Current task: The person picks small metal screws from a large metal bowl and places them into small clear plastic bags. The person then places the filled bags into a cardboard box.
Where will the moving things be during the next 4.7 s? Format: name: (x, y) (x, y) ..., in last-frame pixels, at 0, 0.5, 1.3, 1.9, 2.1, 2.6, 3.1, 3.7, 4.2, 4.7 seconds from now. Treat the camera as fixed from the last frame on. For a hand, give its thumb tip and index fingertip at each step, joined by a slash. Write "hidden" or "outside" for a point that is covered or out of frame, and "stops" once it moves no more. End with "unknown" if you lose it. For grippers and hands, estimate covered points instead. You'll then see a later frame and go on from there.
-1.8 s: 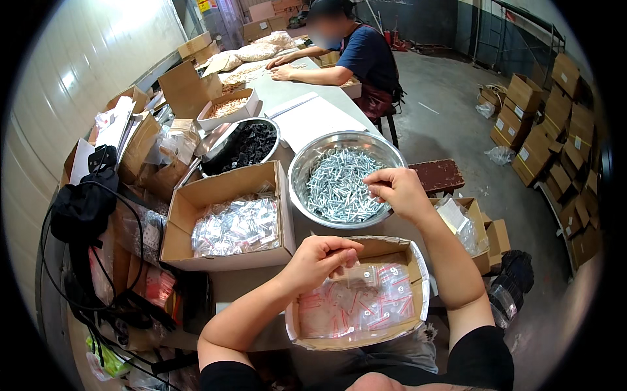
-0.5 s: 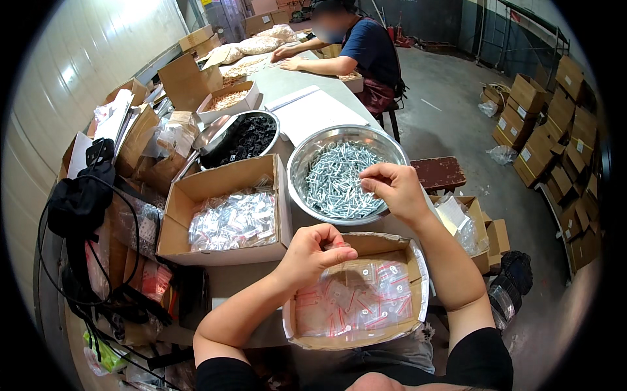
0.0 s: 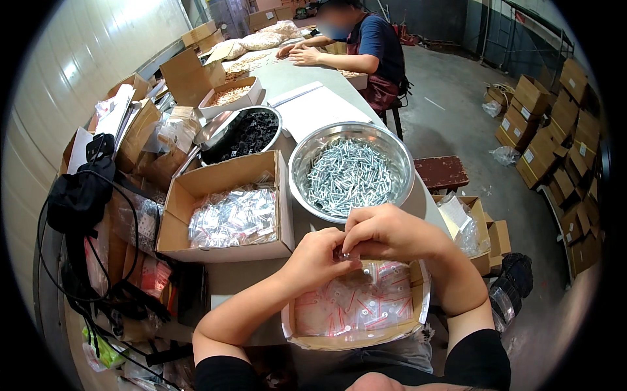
small clear zip bag: (349, 266) (349, 264) (353, 231) (259, 192) hidden hidden hidden hidden hidden hidden
pinch of silver screws: (344, 255) (351, 257) (355, 234) hidden hidden hidden hidden hidden hidden hidden
pinch of silver screws: hidden hidden hidden hidden hidden (362, 214) (367, 189) (350, 198) (337, 204) (359, 202)
left hand: (358, 266)/(351, 250) (356, 264)/(354, 248) (340, 229)/(341, 228) (270, 195)/(267, 188) (348, 269)/(363, 251) (346, 284)/(351, 277) (352, 261)/(360, 253) (357, 262)/(351, 259) (359, 261)/(356, 256) (360, 253)/(356, 248)
right hand: (357, 255)/(352, 249) (363, 259)/(358, 251) (355, 228)/(357, 219) (360, 205)/(369, 201) (346, 227)/(361, 213) (363, 228)/(361, 217) (370, 195)/(364, 188) (353, 201)/(344, 201) (344, 208)/(340, 206) (360, 202)/(358, 203)

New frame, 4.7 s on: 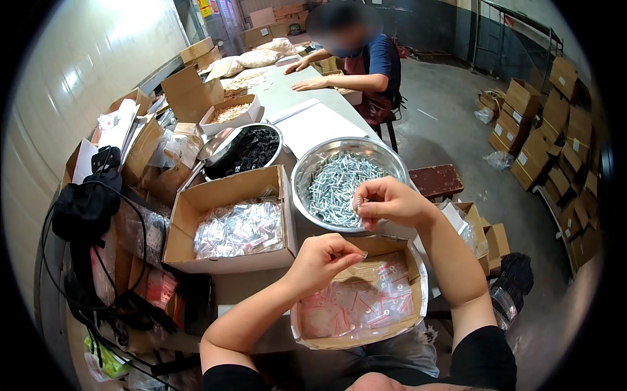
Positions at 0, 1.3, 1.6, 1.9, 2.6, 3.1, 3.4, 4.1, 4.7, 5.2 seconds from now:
small clear zip bag: (359, 267) (342, 251) (343, 251) (342, 256) (340, 258) (347, 270) (347, 242) (348, 252) hidden hidden
pinch of silver screws: (358, 211) (342, 244) (341, 246) (339, 252) (337, 256) (343, 253) (347, 251) hidden hidden hidden
left hand: (361, 258)/(357, 255) (355, 255)/(351, 244) (355, 253)/(353, 244) (359, 263)/(359, 246) (359, 264)/(363, 244) (356, 264)/(356, 240) (340, 232)/(343, 218) (344, 240)/(342, 242) (343, 271)/(348, 257) (359, 310)/(373, 303)
right hand: (359, 211)/(357, 212) (348, 236)/(336, 225) (349, 241)/(339, 229) (348, 250)/(345, 241) (348, 251)/(341, 242) (353, 260)/(349, 253) (356, 240)/(359, 233) (352, 244)/(353, 236) (357, 219)/(369, 210) (361, 240)/(366, 226)

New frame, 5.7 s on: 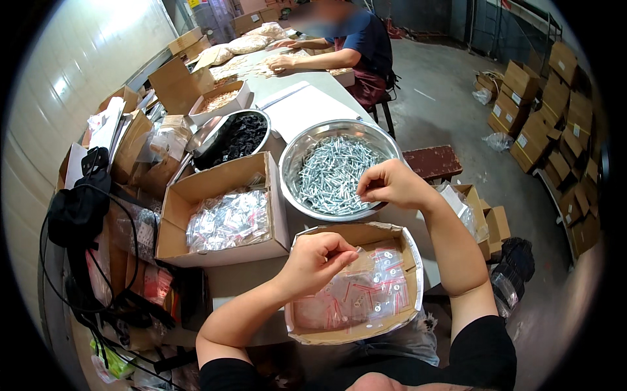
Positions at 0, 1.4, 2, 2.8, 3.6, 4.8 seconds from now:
small clear zip bag: (357, 264) (339, 249) (341, 249) (337, 247) (337, 251) (337, 261)
pinch of silver screws: (362, 196) (339, 238) (338, 242) (334, 240) (332, 246) (328, 247)
left hand: (354, 255)/(348, 256) (355, 253)/(352, 239) (358, 252)/(352, 250) (356, 249)/(346, 249) (359, 254)/(359, 244) (353, 259)/(352, 241)
right hand: (367, 201)/(362, 197) (352, 237)/(344, 230) (346, 207)/(346, 196) (362, 182)/(356, 177) (347, 244)/(341, 237) (347, 248)/(334, 237)

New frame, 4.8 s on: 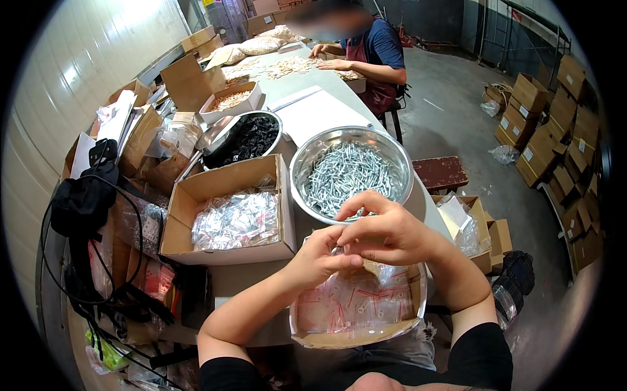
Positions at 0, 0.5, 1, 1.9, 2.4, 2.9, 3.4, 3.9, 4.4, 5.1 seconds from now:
small clear zip bag: (345, 266) (344, 266) (348, 220) (348, 227) (351, 238) (335, 234) hidden hidden hidden hidden
small clear zip bag: hidden hidden hidden hidden hidden hidden hidden (365, 290) (367, 282) (363, 268)
pinch of silver screws: (337, 251) (341, 264) (348, 225) (349, 233) (351, 243) (335, 239) hidden hidden hidden hidden
pinch of silver screws: hidden hidden hidden hidden hidden hidden hidden (367, 209) (370, 200) (368, 195)
left hand: (360, 265)/(360, 247) (363, 281)/(363, 258) (338, 224)/(336, 203) (331, 218)/(344, 208) (341, 228)/(343, 228) (315, 222)/(315, 225) (359, 307)/(368, 292) (359, 291)/(359, 284) (364, 274)/(360, 271) (353, 257)/(355, 254)
right hand: (356, 253)/(344, 242) (359, 265)/(356, 259) (361, 229)/(365, 222) (357, 224)/(360, 217) (353, 228)/(352, 219) (355, 232)/(358, 225) (355, 235)/(365, 220) (372, 214)/(365, 206) (372, 197)/(366, 196) (370, 192)/(367, 192)

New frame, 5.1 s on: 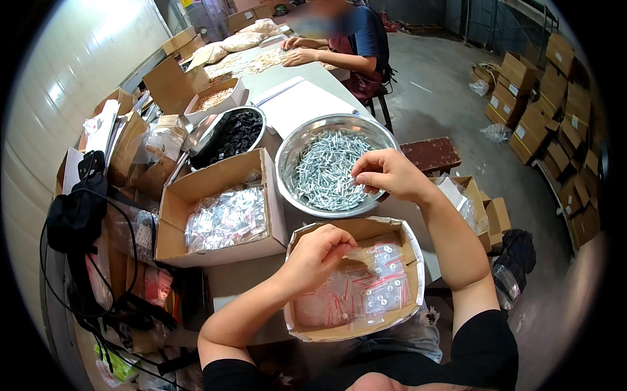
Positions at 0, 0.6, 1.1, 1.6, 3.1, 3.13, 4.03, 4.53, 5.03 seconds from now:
small clear zip bag: (357, 257) (349, 248) (347, 253) (345, 247) (344, 265) (345, 262) (257, 193) hidden hidden
pinch of silver screws: (356, 183) (359, 184) (355, 190) (349, 198) hidden hidden hidden hidden hidden
left hand: (346, 247)/(347, 243) (346, 244)/(344, 243) (347, 240)/(344, 237) (347, 238)/(347, 235) (353, 257)/(355, 236) (350, 246)/(351, 226) (250, 192)/(247, 190) (334, 263)/(321, 255) (338, 263)/(329, 254)

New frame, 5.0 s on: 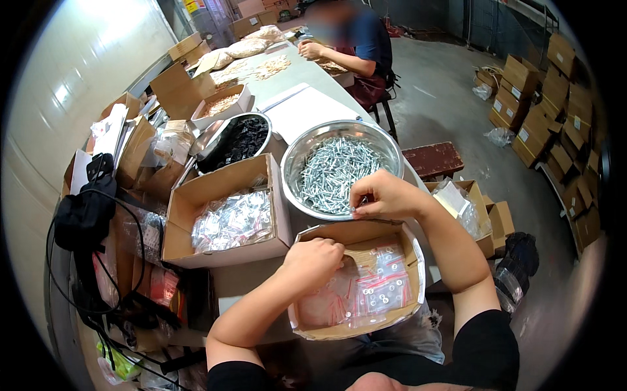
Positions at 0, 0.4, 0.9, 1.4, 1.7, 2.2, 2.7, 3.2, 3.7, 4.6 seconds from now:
small clear zip bag: (345, 266) (352, 261) (354, 253) (346, 248) (345, 254) (343, 249) (344, 244) (339, 242) (332, 244) (337, 247)
pinch of silver screws: (355, 212) (356, 204) (353, 193) (351, 183) (353, 185) (345, 212) (346, 231) (340, 238) (332, 244) (334, 249)
left hand: (342, 265)/(332, 256) (345, 254)/(343, 246) (351, 243)/(354, 241) (346, 233)/(345, 235) (346, 242)/(344, 242) (346, 241)/(346, 238) (353, 250)/(351, 245) (356, 249)/(357, 240) (356, 252)/(340, 252) (361, 261)/(355, 246)
right hand: (358, 216)/(357, 208) (357, 205)/(358, 200) (354, 193)/(351, 189) (355, 182)/(349, 175) (356, 185)/(351, 180) (357, 211)/(347, 204) (356, 227)/(349, 220) (353, 237)/(346, 229) (348, 217)/(354, 207) (342, 233)/(340, 224)

